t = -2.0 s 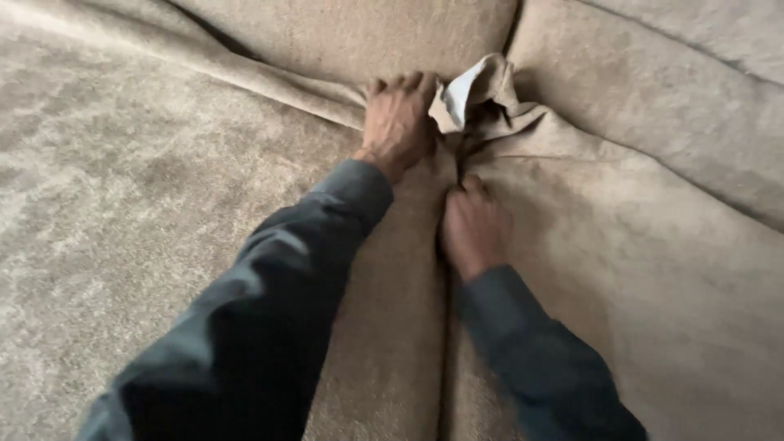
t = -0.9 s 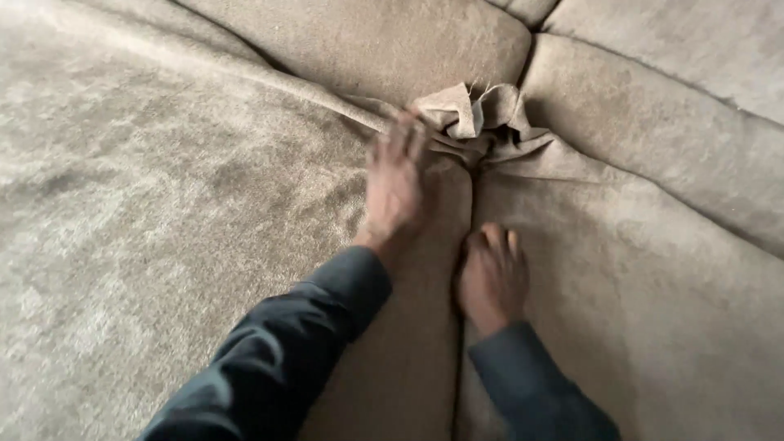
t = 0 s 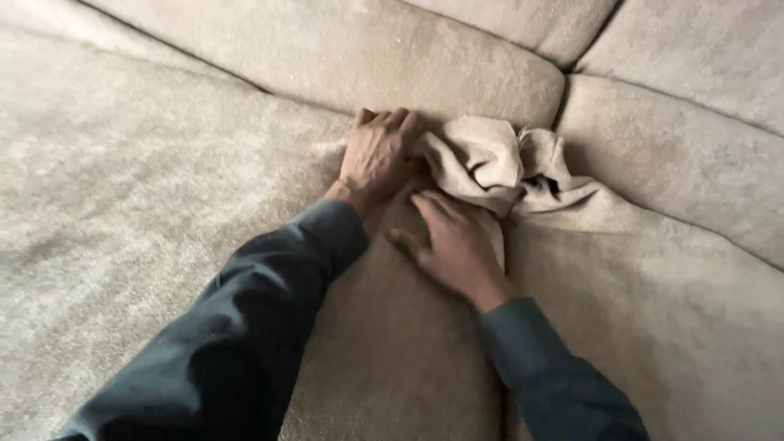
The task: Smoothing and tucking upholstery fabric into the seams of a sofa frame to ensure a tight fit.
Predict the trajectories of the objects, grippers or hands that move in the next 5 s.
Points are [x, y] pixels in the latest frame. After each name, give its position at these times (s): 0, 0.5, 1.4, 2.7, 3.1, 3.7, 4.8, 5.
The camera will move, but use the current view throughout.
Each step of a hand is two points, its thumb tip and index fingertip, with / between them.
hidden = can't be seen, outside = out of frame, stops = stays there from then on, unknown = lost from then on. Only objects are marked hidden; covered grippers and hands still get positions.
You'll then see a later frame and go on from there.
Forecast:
grey-brown upholstery fabric: [386, 263] [379, 265] [280, 261] [361, 259] [376, 256] [390, 254] [376, 273] [370, 275]
left hand: [416, 157]/[416, 129] [494, 125]/[481, 102] [349, 202]/[356, 179] [362, 153]/[343, 150] [364, 157]/[341, 153] [365, 154]/[340, 150] [487, 286]/[482, 242] [485, 278]/[477, 237]
right hand: [406, 235]/[414, 195] [401, 209]/[422, 179] [344, 142]/[349, 133] [403, 183]/[409, 180] [430, 261]/[480, 226] [429, 206]/[434, 194] [502, 249]/[494, 233] [510, 343]/[504, 284]

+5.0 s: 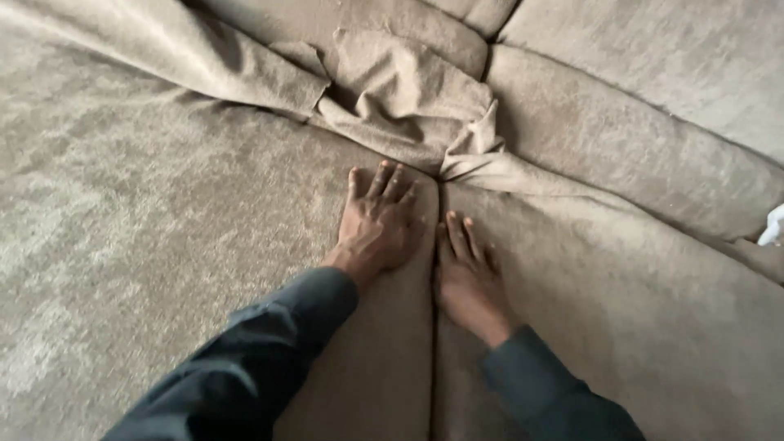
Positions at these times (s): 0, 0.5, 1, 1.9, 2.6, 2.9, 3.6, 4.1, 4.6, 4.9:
grey-brown upholstery fabric: [325, 227] [309, 246] outside outside outside outside outside outside outside outside
left hand: [426, 223]/[419, 188] [427, 303]/[426, 262] outside outside outside outside outside outside outside outside
right hand: [448, 279]/[443, 231] [438, 241]/[426, 215] [417, 430]/[422, 415] outside outside outside outside outside outside outside

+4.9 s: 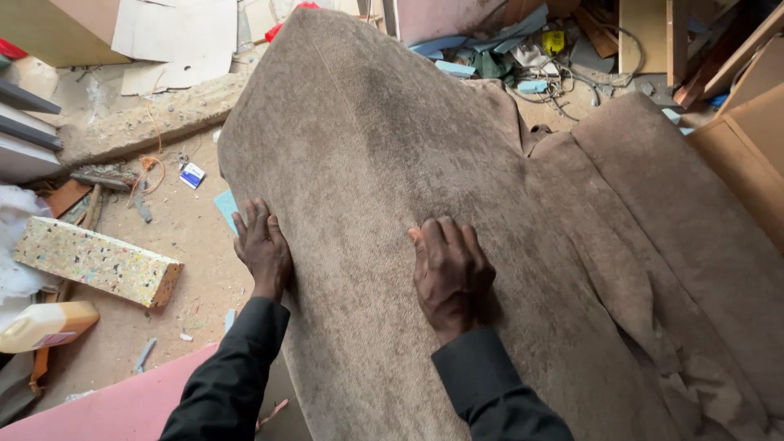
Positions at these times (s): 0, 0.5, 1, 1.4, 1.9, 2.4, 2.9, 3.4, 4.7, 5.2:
grey-brown upholstery fabric: [410, 239] [404, 242] [419, 270] [431, 234] [429, 217] [435, 208] [415, 247] [422, 300] [429, 312] [431, 305]
left hand: [275, 215]/[262, 196] [401, 182]/[380, 148] [416, 193]/[381, 150] [420, 195]/[377, 148] [426, 195]/[379, 146] [410, 197]/[379, 154] [400, 190]/[373, 150] [307, 356]/[289, 330] [399, 275]/[374, 240] [411, 297]/[375, 259]
right hand: [412, 229]/[428, 248] [426, 229]/[442, 244] [317, 284]/[353, 163] [450, 197]/[428, 165] [488, 172]/[475, 157] [387, 164]/[372, 116] [488, 234]/[483, 202] [468, 384]/[517, 346] [484, 333]/[502, 349] [432, 270]/[466, 274]

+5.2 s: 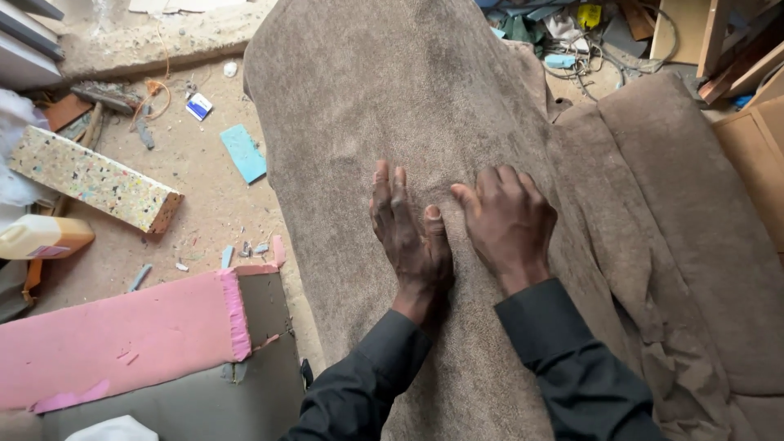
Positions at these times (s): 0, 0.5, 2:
grey-brown upholstery fabric: [447, 220] [450, 216] [491, 178]
left hand: [430, 208]/[399, 169] [462, 218]/[449, 172] [516, 229]/[468, 169]
right hand: [453, 187]/[484, 197] [471, 208]/[470, 143] [566, 175]/[553, 167]

